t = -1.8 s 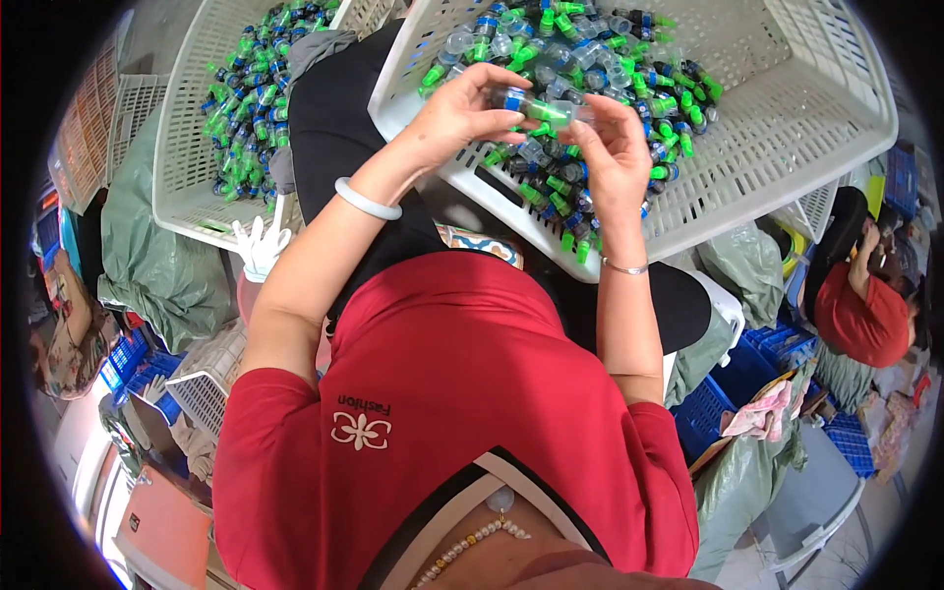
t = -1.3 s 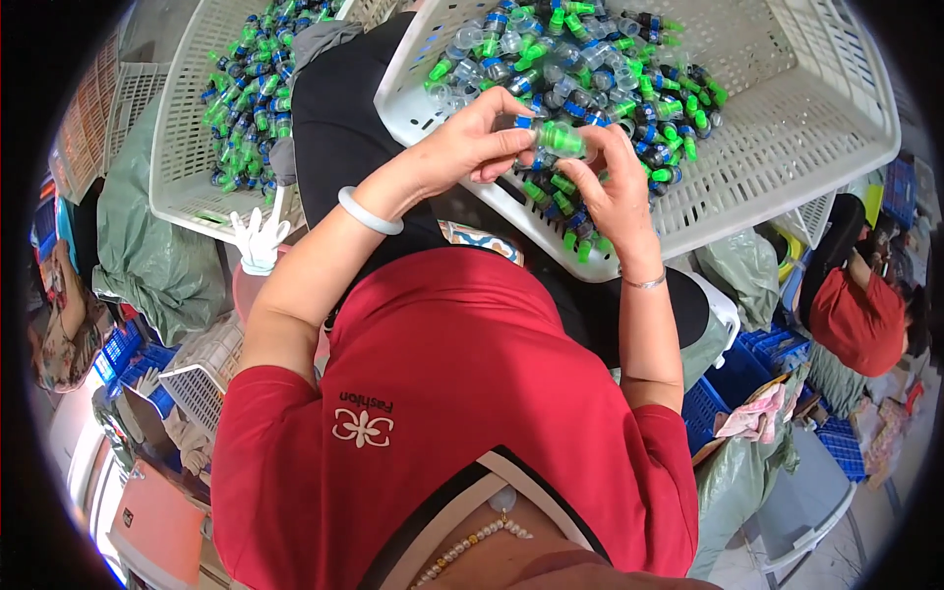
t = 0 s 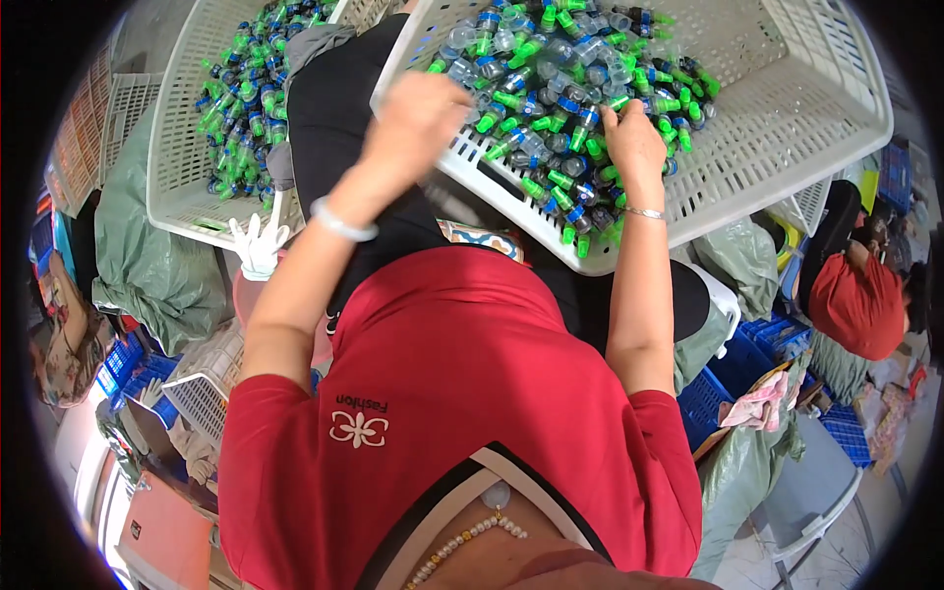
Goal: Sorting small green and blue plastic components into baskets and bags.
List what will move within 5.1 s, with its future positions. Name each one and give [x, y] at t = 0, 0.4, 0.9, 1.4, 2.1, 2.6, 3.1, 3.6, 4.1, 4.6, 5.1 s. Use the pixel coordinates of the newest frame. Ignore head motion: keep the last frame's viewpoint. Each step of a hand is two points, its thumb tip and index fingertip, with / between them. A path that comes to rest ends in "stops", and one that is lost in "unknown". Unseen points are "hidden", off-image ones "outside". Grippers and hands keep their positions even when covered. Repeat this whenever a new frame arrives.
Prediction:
green and blue plastic component: hidden hidden [534, 133] [511, 162] hidden hidden hidden hidden hidden hidden hidden
clear plastic cap: hidden [628, 132] [559, 136] [530, 168] hidden hidden hidden hidden hidden hidden hidden
green and blue plastic component: hidden hidden hidden hidden hidden [485, 107] [507, 131] [500, 149] [488, 164] hidden hidden
clear plastic cap: hidden hidden hidden hidden hidden [560, 129] [527, 141] [511, 151] [497, 167] hidden hidden
left hand: [456, 109]/[462, 97] [520, 107]/[540, 80] [540, 146]/[535, 121] [507, 184]/[515, 148] [386, 115]/[383, 86] [490, 109]/[492, 102] [512, 106]/[507, 94] [492, 106]/[484, 82] [467, 123]/[464, 85] [449, 90]/[451, 68] [501, 33]/[496, 9]
right hand: [607, 116]/[630, 115] [619, 131]/[635, 109] [563, 135]/[571, 122] [521, 177]/[528, 162] [537, 159]/[538, 135] [551, 136]/[555, 118] [519, 135]/[531, 133] [499, 146]/[510, 140] [468, 176]/[478, 165] [512, 59]/[506, 35] [568, 92]/[588, 71]

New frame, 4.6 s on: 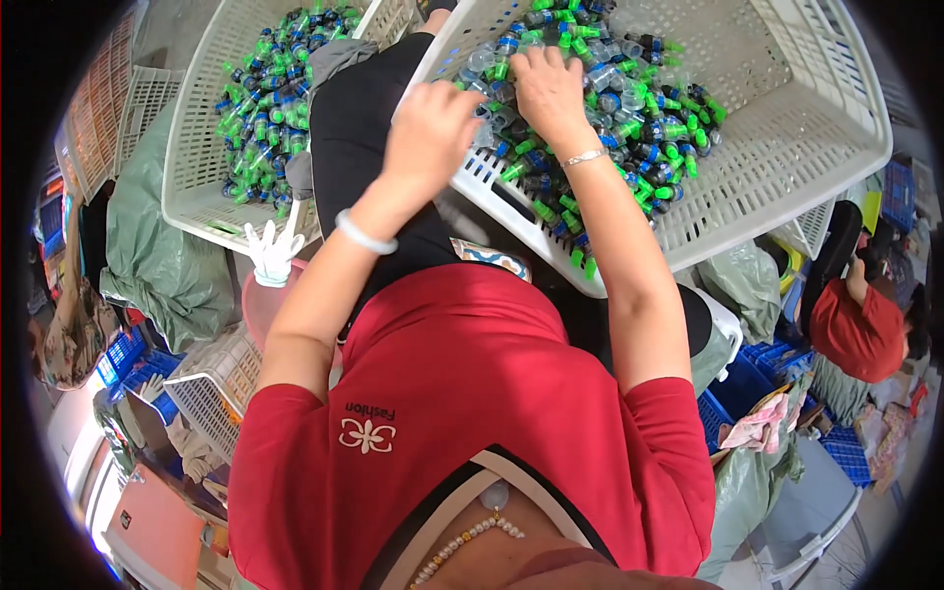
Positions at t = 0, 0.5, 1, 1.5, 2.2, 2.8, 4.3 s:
green and blue plastic component: hidden hidden [539, 117] [549, 154] [528, 208] [357, 100] hidden
clear plastic cap: hidden [585, 110] [573, 128] [568, 155] [545, 214] [369, 93] hidden
left hand: [467, 113]/[470, 92] [517, 57]/[514, 33] [535, 126]/[537, 102] [539, 174]/[539, 134] [511, 227]/[530, 192] [351, 127]/[347, 98] [530, 209]/[538, 173]
right hand: [527, 84]/[522, 60] [580, 119]/[600, 98] [572, 136]/[581, 116] [561, 159]/[566, 145] [536, 232]/[563, 225] [576, 116]/[594, 106] [550, 194]/[547, 192]

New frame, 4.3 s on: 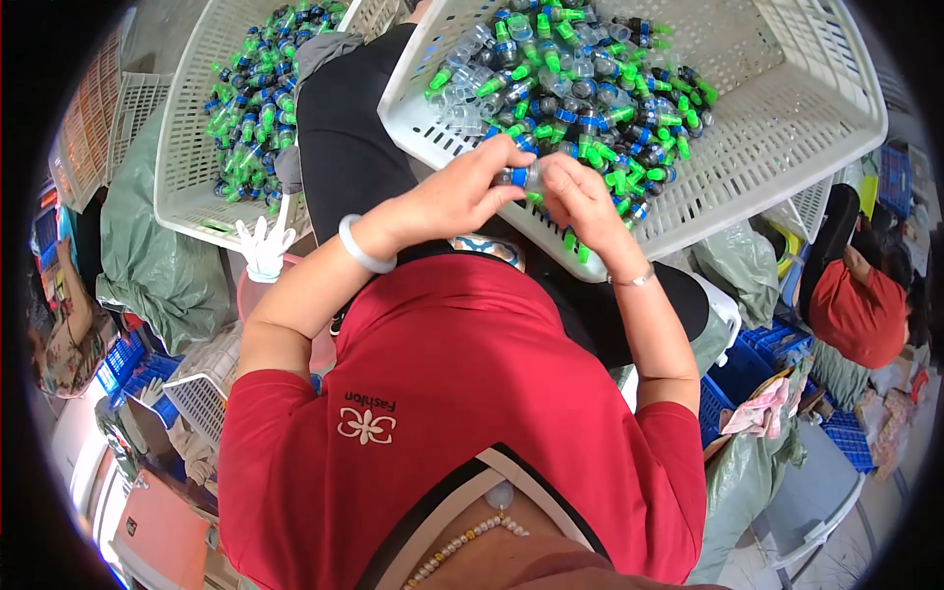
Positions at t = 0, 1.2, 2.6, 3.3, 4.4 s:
clear plastic cap: hidden [592, 108] [533, 164] hidden hidden
left hand: [519, 190]/[526, 154] [513, 95]/[509, 81] [508, 171]/[518, 144] [497, 90]/[496, 71] [529, 92]/[528, 68]
right hand: [539, 175]/[536, 173] [579, 106]/[594, 92] [518, 187]/[532, 156] [565, 75]/[579, 52] [541, 126]/[547, 132]

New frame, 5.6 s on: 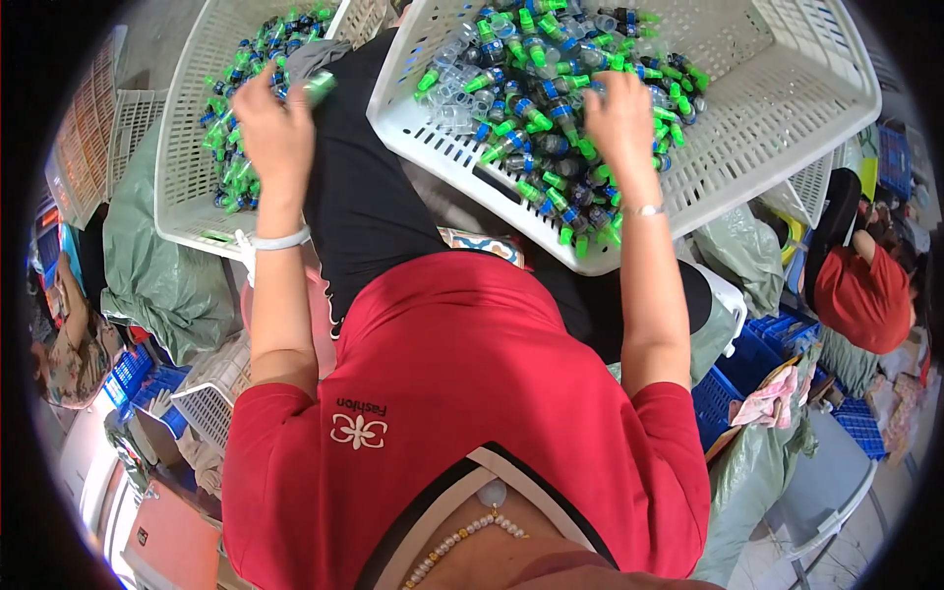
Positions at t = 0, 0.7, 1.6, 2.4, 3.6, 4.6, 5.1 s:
clear plastic cap: hidden [574, 113] [525, 130] hidden hidden hidden hidden
green and blue plastic component: hidden hidden hidden hidden [483, 85] [510, 120] [529, 151]
clear plastic cap: hidden hidden hidden hidden hidden [529, 123] [547, 151]
left hand: [328, 84]/[308, 57] [502, 57]/[485, 39] [500, 146]/[500, 129] [322, 105]/[315, 85] [484, 91]/[476, 87] [499, 127]/[503, 108] [518, 164]/[525, 135]
right hand: [584, 93]/[593, 85] [568, 116]/[573, 106] [515, 133]/[516, 129] [439, 90]/[459, 69] [562, 98]/[574, 78] [537, 127]/[532, 111] [534, 140]/[528, 149]

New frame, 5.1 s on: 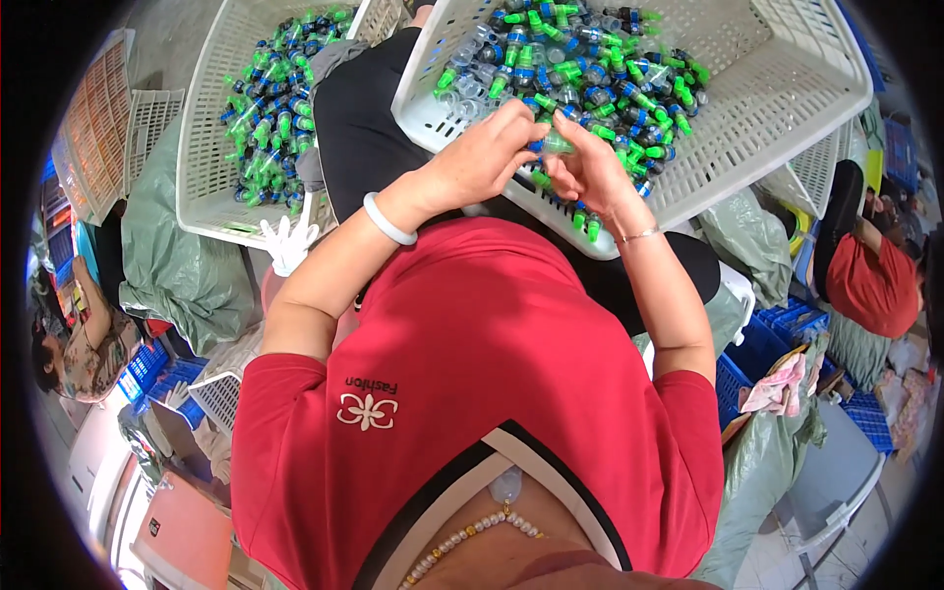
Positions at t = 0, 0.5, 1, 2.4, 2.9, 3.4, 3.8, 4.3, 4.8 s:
green and blue plastic component: [543, 142] [523, 158] [478, 127] hidden hidden hidden hidden hidden hidden
clear plastic cap: [559, 142] [539, 161] [494, 123] hidden hidden hidden hidden hidden hidden
green and blue plastic component: hidden hidden hidden [510, 93] [541, 137] [529, 155] [518, 160] [359, 94] hidden
clear plastic cap: hidden hidden hidden [555, 117] [562, 139] [549, 157] [538, 161] [371, 84] hidden
left hand: [533, 153]/[539, 127] [515, 162]/[518, 150] [456, 140]/[455, 114] [504, 83]/[509, 72] [539, 153]/[542, 130] [527, 176]/[534, 142] [514, 181]/[521, 151] [363, 116]/[349, 93] [516, 80]/[506, 64]
right hand: [547, 132]/[542, 140] [520, 174]/[532, 146] [503, 125]/[509, 125] [557, 121]/[570, 110] [567, 131]/[566, 129] [546, 160]/[547, 150] [534, 167]/[538, 155] [591, 78]/[610, 64] [626, 70]/[639, 63]

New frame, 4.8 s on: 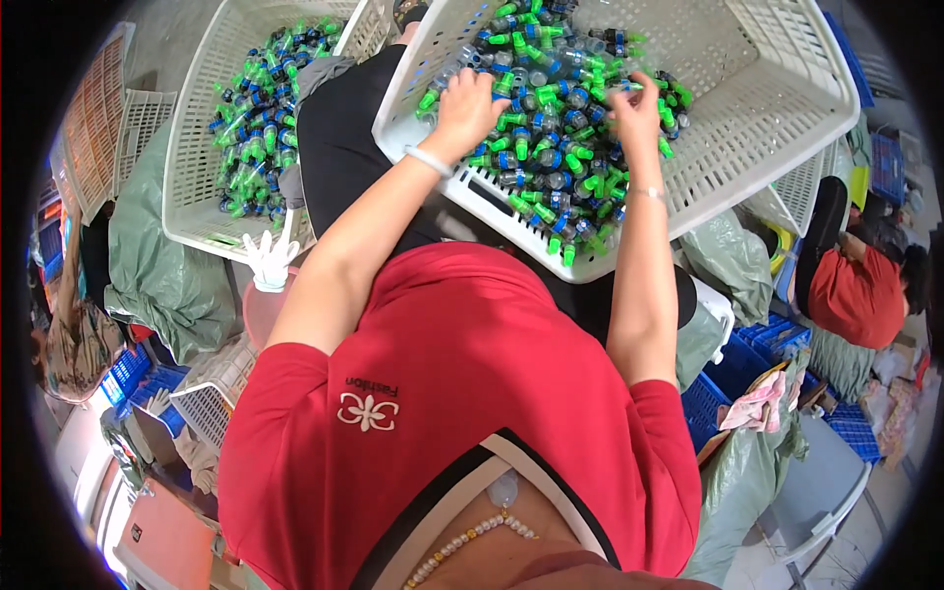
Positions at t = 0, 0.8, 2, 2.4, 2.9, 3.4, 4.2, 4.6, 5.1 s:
clear plastic cap: [621, 94] [549, 175] hidden hidden hidden hidden hidden hidden hidden
green and blue plastic component: hidden hidden hidden [500, 42] [526, 122] [518, 165] [399, 128] hidden hidden
clear plastic cap: hidden hidden hidden [536, 139] [554, 125] [537, 167] [416, 122] hidden hidden
left hand: [499, 101]/[490, 86] [526, 182]/[528, 153] [424, 121]/[425, 106] [513, 74]/[510, 52] [505, 120]/[504, 109] [521, 173]/[523, 148] [390, 145]/[379, 122] [440, 120]/[446, 104] [484, 86]/[487, 73]
right hand: [609, 94]/[622, 86] [544, 175]/[545, 162] [487, 118]/[493, 108] [533, 149]/[540, 123] [553, 137]/[561, 113] [540, 162]/[532, 158] [476, 134]/[485, 108] [489, 103]/[500, 85] [565, 109]/[576, 116]

